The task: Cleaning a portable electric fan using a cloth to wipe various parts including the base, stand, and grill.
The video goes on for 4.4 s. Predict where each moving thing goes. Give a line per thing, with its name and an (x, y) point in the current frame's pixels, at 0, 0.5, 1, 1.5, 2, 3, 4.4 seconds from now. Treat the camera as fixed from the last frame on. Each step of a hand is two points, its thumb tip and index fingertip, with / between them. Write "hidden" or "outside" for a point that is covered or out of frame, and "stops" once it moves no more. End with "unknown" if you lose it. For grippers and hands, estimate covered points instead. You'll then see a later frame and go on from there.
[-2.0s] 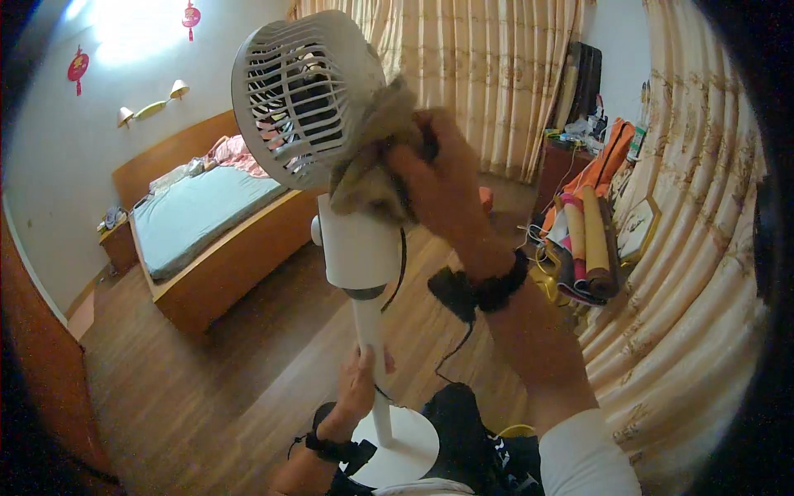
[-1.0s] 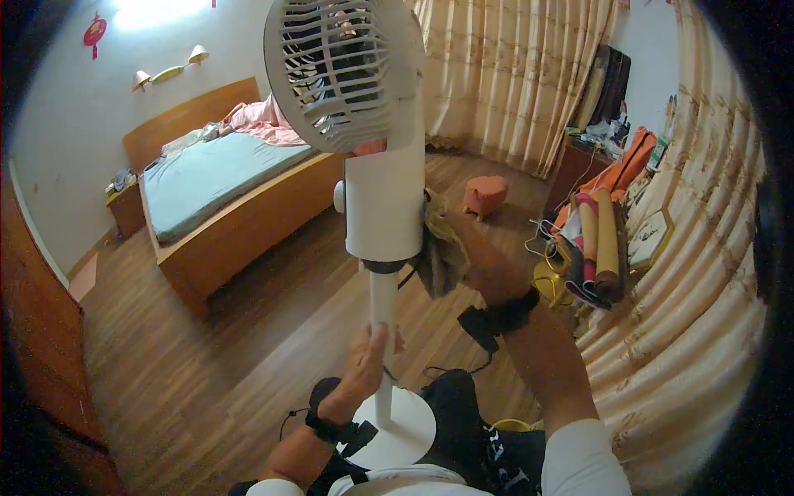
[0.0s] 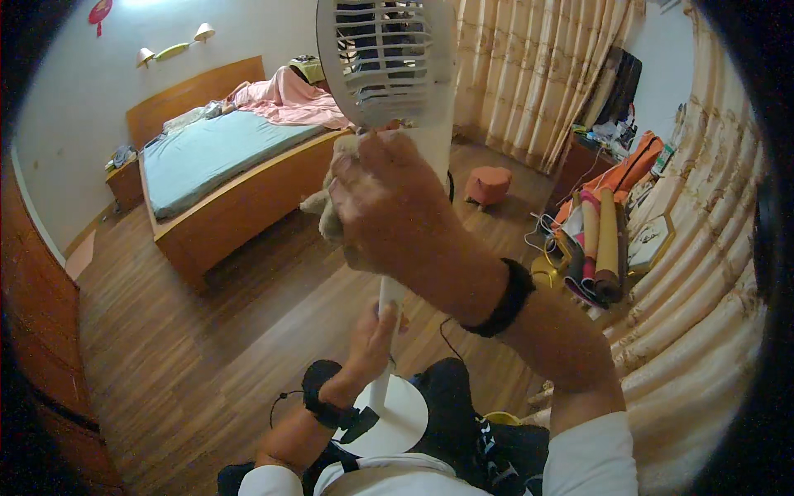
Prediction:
white pedestal fan: (424, 143) (411, 160) (432, 112) (367, 140) (412, 100) (440, 156) (436, 162)
beige cleaning cloth: (337, 205) (330, 247) (393, 205) (406, 200) (390, 181) (382, 239) (469, 236)
left hand: (389, 304)/(399, 309) (394, 313)/(395, 302) (417, 291)/(385, 280) (415, 308)/(387, 296) (429, 307)/(400, 295) (434, 320)/(429, 297) (427, 264)/(422, 243)
right hand: (349, 211)/(351, 193) (377, 271)/(371, 256) (424, 216)/(439, 189) (459, 192)/(453, 159) (435, 196)/(425, 153) (413, 273)/(410, 259) (477, 191)/(458, 186)

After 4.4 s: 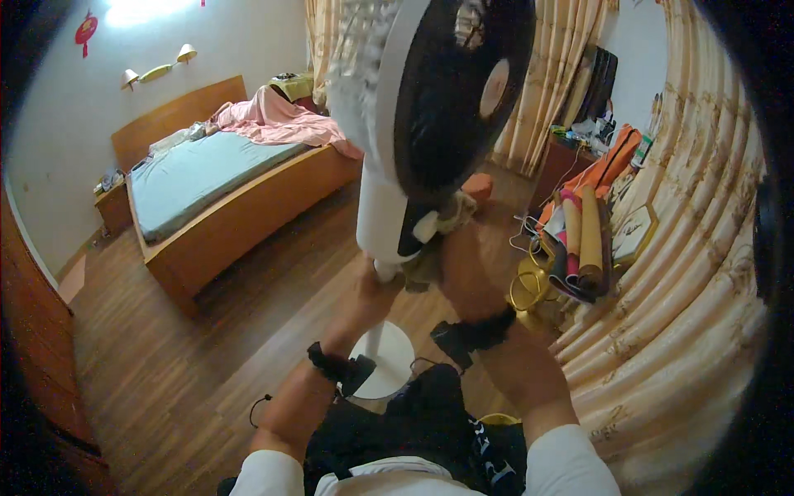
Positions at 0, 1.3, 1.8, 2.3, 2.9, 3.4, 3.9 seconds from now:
white pedestal fan: (403, 174) (357, 315) (370, 334) (357, 311) (348, 307) (344, 299) (341, 306)
beige cleaning cloth: (437, 242) (386, 323) (385, 332) (385, 329) (355, 349) (331, 337) (361, 333)
left hand: (401, 272)/(395, 252) (358, 350)/(354, 341) (359, 355)/(356, 348) (296, 322)/(295, 316) (336, 309)/(313, 277) (328, 306)/(305, 275) (329, 308)/(306, 275)
right hand: (442, 199)/(423, 195) (394, 296)/(378, 308) (393, 304)/(376, 306) (389, 299)/(374, 306) (363, 334)/(349, 332) (316, 356)/(318, 343) (359, 329)/(362, 317)

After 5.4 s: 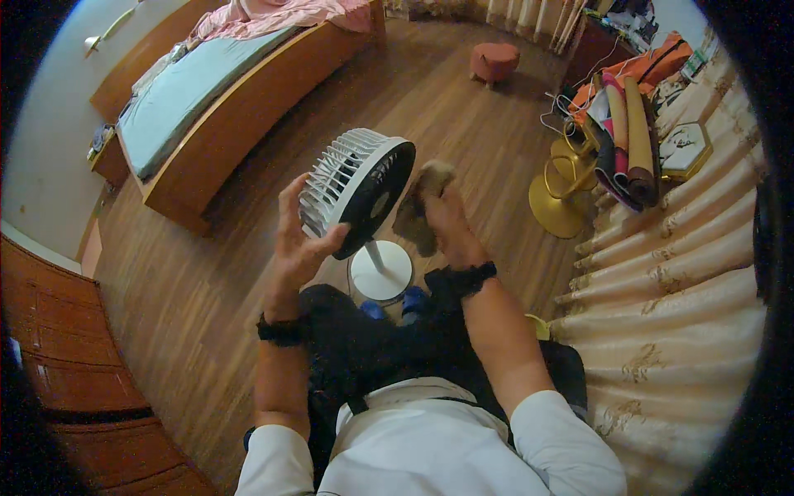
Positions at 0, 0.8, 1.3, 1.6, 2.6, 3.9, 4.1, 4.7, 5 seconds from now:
white pedestal fan: (360, 202) (349, 203) (358, 201) (358, 200) (350, 192) (378, 177) (375, 180) (363, 179) (354, 177)
beige cleaning cloth: (419, 207) (409, 155) (409, 214) (394, 218) (382, 174) (404, 119) (378, 136) (384, 144) (390, 155)
left hand: (341, 228)/(305, 177) (346, 239)/(304, 177) (347, 237)/(310, 176) (350, 240)/(311, 182) (365, 240)/(320, 200) (377, 223)/(343, 190) (372, 221)/(350, 191) (363, 219)/(344, 199) (362, 217)/(337, 200)
right hand: (412, 186)/(415, 179) (404, 135)/(406, 126) (408, 188)/(404, 185) (393, 193)/(392, 182) (342, 197)/(370, 157) (384, 148)/(396, 115) (386, 168)/(394, 137) (397, 182)/(402, 140) (389, 188)/(396, 155)

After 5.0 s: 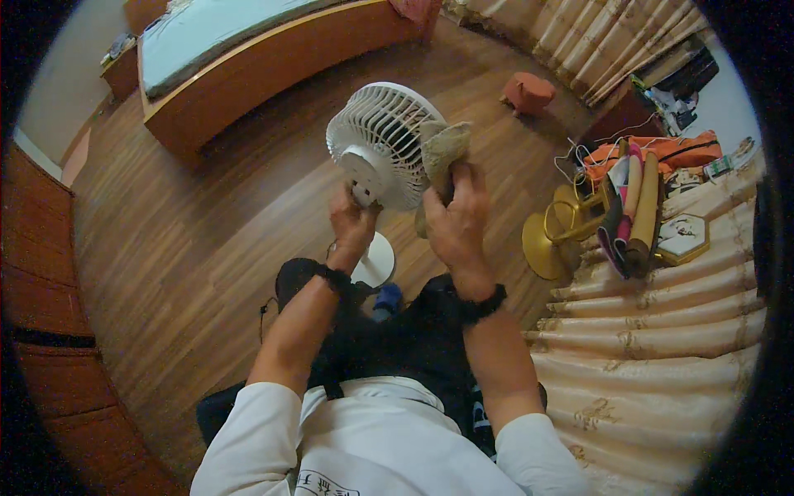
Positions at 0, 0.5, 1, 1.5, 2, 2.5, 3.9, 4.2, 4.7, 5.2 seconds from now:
white pedestal fan: (382, 161) (391, 153) (389, 163) (390, 156) (389, 157) (398, 155) (391, 166) (395, 176) (396, 168) (392, 170)
beige cleaning cloth: (442, 157) (391, 207) (396, 227) (397, 207) (367, 222) (366, 209) (351, 111) (398, 102) (346, 171) (351, 119)
left hand: (379, 205)/(359, 179) (377, 208)/(357, 183) (374, 209)/(357, 185) (376, 214)/(362, 184) (386, 223)/(372, 185) (364, 212)/(369, 194) (374, 140)/(360, 106) (398, 128)/(391, 98) (362, 195)/(352, 172) (354, 108)/(360, 105)
right hand: (429, 189)/(448, 159) (395, 235)/(407, 211) (412, 204)/(404, 191) (389, 214)/(410, 190) (382, 232)/(386, 205) (374, 242)/(377, 206) (433, 131)/(430, 113) (441, 132)/(434, 116) (447, 133)/(439, 116) (448, 135)/(439, 120)

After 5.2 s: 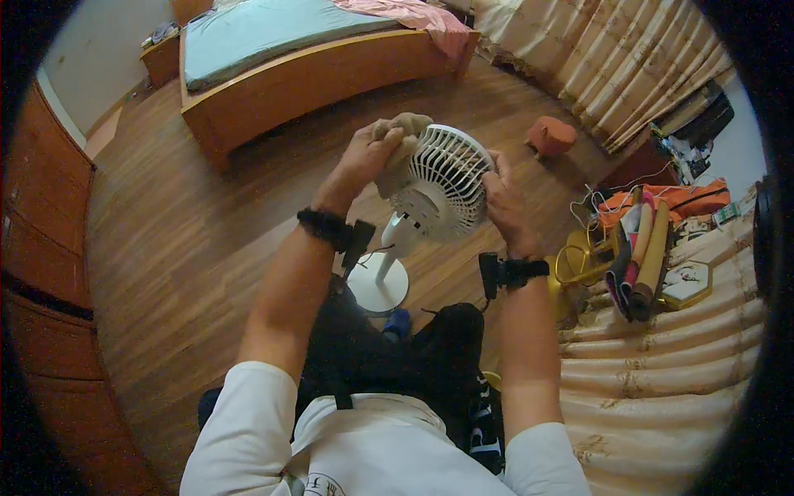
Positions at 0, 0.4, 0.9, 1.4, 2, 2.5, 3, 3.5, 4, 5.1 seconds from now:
beige cleaning cloth: (399, 146) (408, 188) (374, 184) (384, 206) (378, 205) (388, 190) (414, 215) (386, 218) (376, 203) (374, 174)
left hand: (405, 137)/(409, 134) (409, 203)/(404, 183) (358, 164)/(382, 165) (359, 194)/(369, 187) (361, 184)/(387, 183) (372, 185)/(373, 175) (436, 237)/(419, 215) (374, 200)/(378, 198) (371, 179)/(393, 181) (370, 151)/(388, 149)

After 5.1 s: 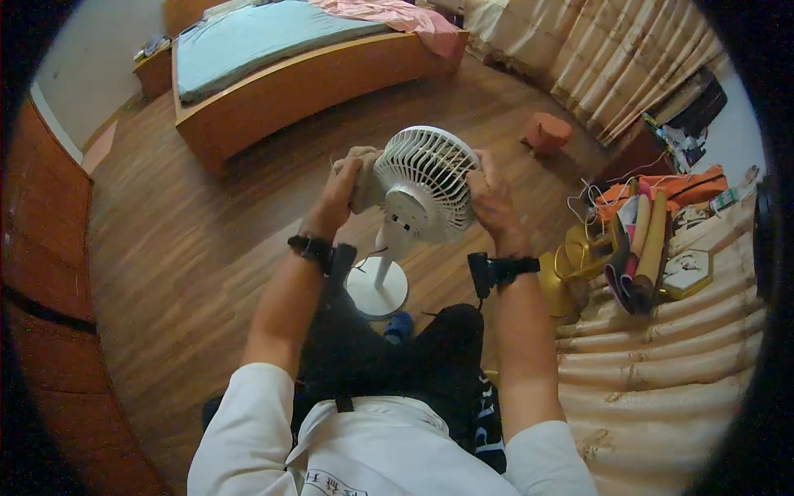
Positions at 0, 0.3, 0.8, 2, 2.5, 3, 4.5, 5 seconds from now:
white pedestal fan: (417, 201) (420, 200) (415, 199) (425, 203) (431, 214) (436, 210) (431, 209) (419, 209)
beige cleaning cloth: (365, 177) (360, 197) (382, 137) (406, 146) (426, 129) (422, 157) (450, 131) (438, 147)
left hand: (360, 155)/(378, 153) (381, 204)/(377, 193) (389, 138)/(396, 132) (407, 180)/(411, 144) (438, 166)/(439, 136) (423, 208)/(430, 178) (459, 152)/(446, 126) (422, 120)/(419, 114)
right hand: (472, 170)/(468, 154) (471, 169)/(465, 155) (469, 169)/(465, 155) (469, 171)/(463, 158) (465, 169)/(461, 156) (466, 170)/(460, 157) (463, 171)/(461, 146) (458, 155)/(459, 141)

